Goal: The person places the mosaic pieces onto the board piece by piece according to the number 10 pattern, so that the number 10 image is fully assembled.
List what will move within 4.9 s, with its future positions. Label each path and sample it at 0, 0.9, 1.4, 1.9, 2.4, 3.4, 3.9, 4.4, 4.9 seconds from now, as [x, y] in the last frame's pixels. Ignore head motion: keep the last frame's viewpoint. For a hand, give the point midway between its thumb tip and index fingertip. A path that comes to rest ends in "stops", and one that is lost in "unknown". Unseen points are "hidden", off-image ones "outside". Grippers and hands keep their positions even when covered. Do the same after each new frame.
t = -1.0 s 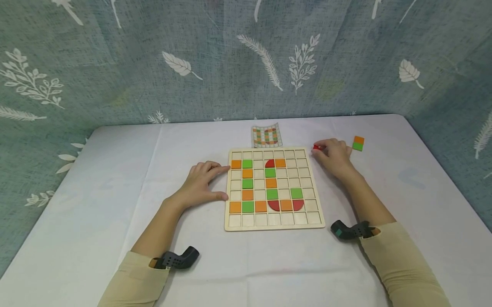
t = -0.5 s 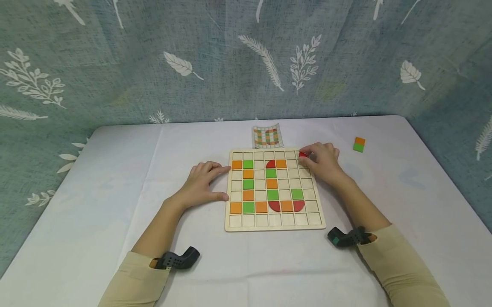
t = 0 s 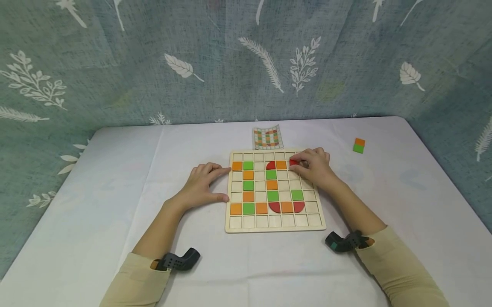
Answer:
green square mosaic tile: [358, 148] [358, 148] [358, 148] [358, 149] [357, 149] [349, 153] [338, 155] [319, 159] [303, 167]
right hand: [281, 163] [288, 156] [318, 143] [346, 141] [350, 148] [340, 153] [328, 154] [309, 160] [292, 169]

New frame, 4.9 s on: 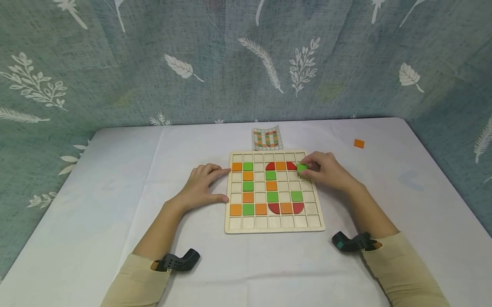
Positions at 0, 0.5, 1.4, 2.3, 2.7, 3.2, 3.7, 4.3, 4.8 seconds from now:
green square mosaic tile: [302, 168] [293, 174] stops
orange square mosaic tile: [359, 143] [359, 143] [359, 143] [359, 143] [359, 143] [354, 150] [344, 152] [316, 165] [299, 181]
right hand: [291, 170] [283, 175] [287, 170] [345, 143] [346, 144] [345, 149] [334, 152] [306, 166] [288, 181]

